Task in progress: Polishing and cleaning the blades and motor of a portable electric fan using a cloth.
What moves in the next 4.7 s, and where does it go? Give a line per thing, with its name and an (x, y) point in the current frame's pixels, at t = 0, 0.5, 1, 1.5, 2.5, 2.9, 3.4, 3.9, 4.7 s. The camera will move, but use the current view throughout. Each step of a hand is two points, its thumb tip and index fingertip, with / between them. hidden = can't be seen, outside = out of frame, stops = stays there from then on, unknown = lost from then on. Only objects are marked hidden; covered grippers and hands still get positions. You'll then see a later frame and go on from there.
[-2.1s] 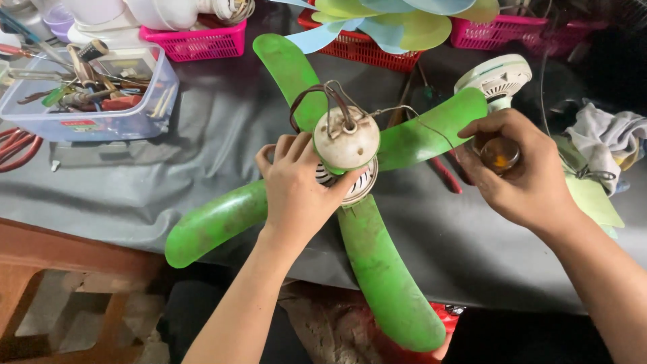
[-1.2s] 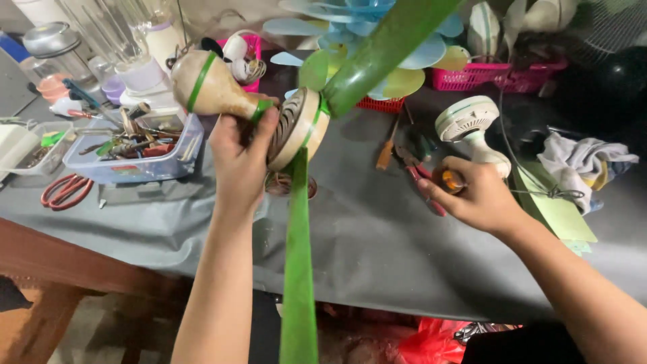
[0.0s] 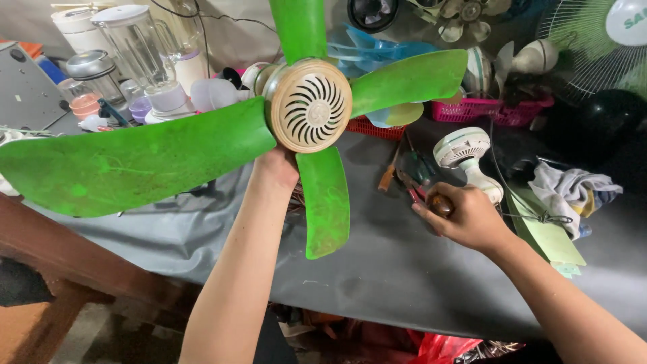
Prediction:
green four-blade hanging fan with brown cord: (308, 106) (320, 102) (309, 111) (336, 178) (355, 215) stops
screwdriver with amber and black handle: (439, 203) (440, 203) (441, 194) (436, 204) (423, 227) (398, 218) (395, 213) (376, 223) hidden
left hand: (296, 125)/(294, 124) (289, 82)/(287, 84) (290, 85)/(289, 86) (337, 179)/(331, 156) (365, 219)/(358, 185) (357, 211)/(356, 191) (358, 212)/(354, 187) (359, 212)/(357, 186) (353, 214)/(356, 185)
right hand: (420, 208)/(432, 207) (419, 212)/(431, 208) (419, 201)/(429, 188) (488, 176)/(488, 169) (427, 215)/(422, 219) (393, 225)/(397, 204) (399, 215)/(398, 202) (374, 236)/(364, 213) (357, 219)/(389, 226)

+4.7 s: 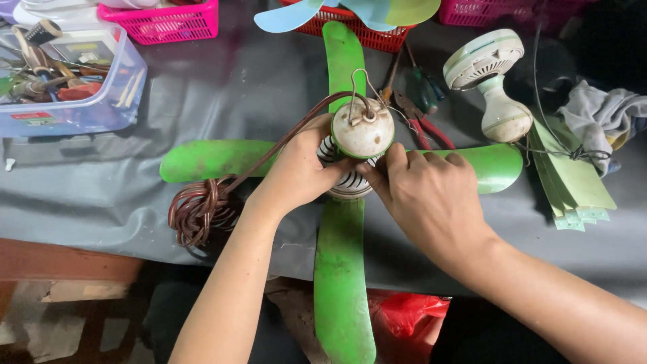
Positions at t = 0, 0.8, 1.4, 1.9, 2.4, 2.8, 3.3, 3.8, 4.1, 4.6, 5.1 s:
screwdriver with amber and black handle: hidden (386, 155) (380, 166) (385, 163) (385, 172) (380, 159) (381, 158) (380, 156) (382, 161) (381, 157) (386, 161)
left hand: (355, 161)/(359, 117) (370, 150)/(355, 124) (366, 151)/(356, 120) (365, 153)/(356, 125) (365, 157)/(353, 128) (365, 150)/(354, 128) stops
right hand: (361, 166)/(405, 176) (367, 168)/(389, 147) (371, 176)/(384, 147) (372, 170)/(379, 147) (381, 177)/(372, 151) (373, 175)/(394, 156) (371, 173)/(390, 154) (377, 176)/(396, 149) (365, 189)/(389, 150) (375, 175)/(388, 147) (370, 180)/(389, 142)

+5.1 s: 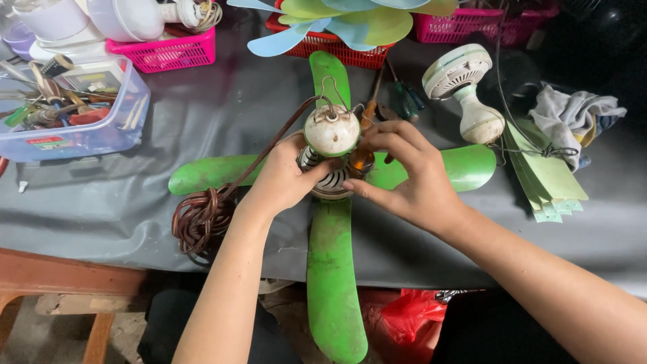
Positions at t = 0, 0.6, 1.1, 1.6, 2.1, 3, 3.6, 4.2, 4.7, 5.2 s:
green four-blade hanging fan with brown cord: (331, 167) (331, 166) (331, 163) (336, 157) (328, 157) stops
screwdriver with amber and black handle: (360, 161) (357, 160) (417, 121) (409, 148) (385, 161) (348, 175) (346, 172) (358, 174) (350, 167) (348, 166)
left hand: (342, 155)/(334, 135) (342, 154)/(333, 134) (339, 159)/(329, 131) (350, 206)/(318, 130) (338, 200)/(314, 129) (322, 204)/(313, 130) (327, 202)/(304, 133) (332, 200)/(306, 133) stops
right hand: (348, 178)/(361, 143) (354, 178)/(362, 144) (429, 112)/(436, 88) (411, 141)/(414, 133) (389, 176)/(382, 144) (327, 176)/(372, 179) (325, 183)/(353, 173) (347, 182)/(352, 165) (348, 175)/(356, 157) (351, 176)/(354, 144)

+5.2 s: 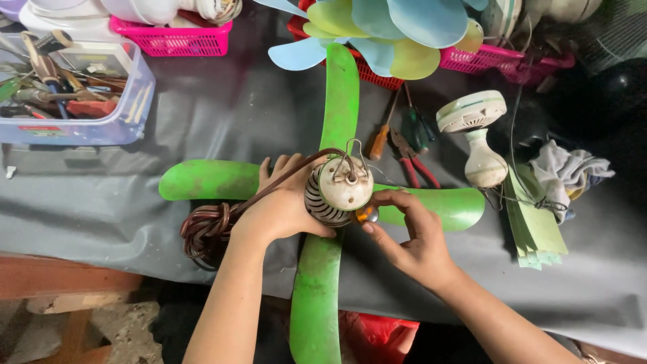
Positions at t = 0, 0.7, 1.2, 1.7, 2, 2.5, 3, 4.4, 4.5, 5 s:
right hand: (366, 225)/(374, 194) (357, 224)/(367, 217) (358, 226)/(366, 216) (357, 225)/(363, 218) (363, 226)/(368, 222) (357, 231)/(369, 217) (360, 223)/(378, 217) (351, 221)/(364, 218) (352, 225)/(357, 223) (352, 226)/(359, 217)

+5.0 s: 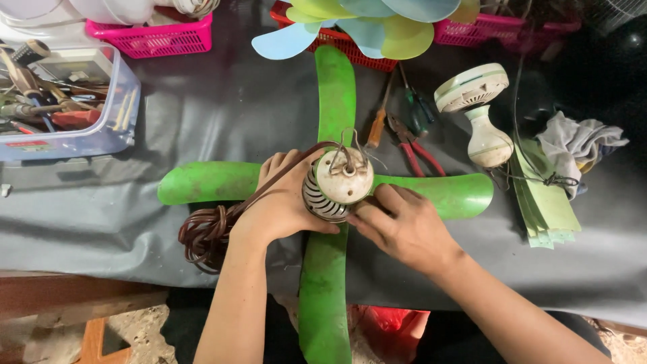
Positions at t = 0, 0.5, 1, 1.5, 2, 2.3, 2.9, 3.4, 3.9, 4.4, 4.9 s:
green four-blade hanging fan with brown cord: (336, 189) (333, 189) (338, 188) (338, 190) (337, 195) (351, 202) (351, 199) (348, 198) stops
screwdriver with amber and black handle: (362, 207) (363, 205) (367, 200) (378, 199) (428, 199) (408, 244) (405, 226) (408, 196) (377, 233) (379, 227) (380, 225)
left hand: (347, 234)/(325, 150) (345, 234)/(324, 156) (349, 231)/(325, 158) (353, 232)/(330, 156) (344, 239)/(323, 159) (348, 245)/(342, 167) stops
right hand: (352, 218)/(359, 209) (351, 212)/(368, 197) (369, 213)/(373, 186) (374, 216)/(379, 179) (428, 216)/(407, 193) (396, 254)/(409, 250) (406, 244)/(407, 237) (401, 221)/(402, 186) (368, 243)/(375, 224) (373, 242)/(378, 214) (370, 249)/(383, 213)

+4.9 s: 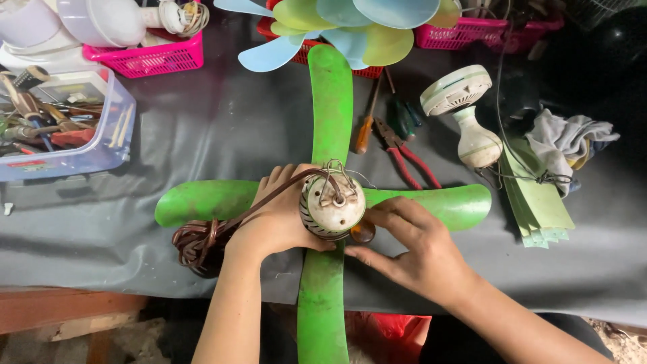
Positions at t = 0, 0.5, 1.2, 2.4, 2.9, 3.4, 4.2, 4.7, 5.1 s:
screwdriver with amber and black handle: (361, 231) (359, 231) (359, 221) (361, 224) (357, 224) (358, 222) (355, 221) stops
left hand: (331, 249)/(324, 174) (343, 254)/(319, 176) stops
right hand: (351, 255)/(363, 218) (353, 239)/(365, 217) (361, 234)/(357, 205) (352, 233)/(358, 223) (353, 236)/(361, 225) (350, 235)/(363, 228) (350, 240)/(362, 230) (356, 236)/(358, 231) (352, 236)/(360, 225)

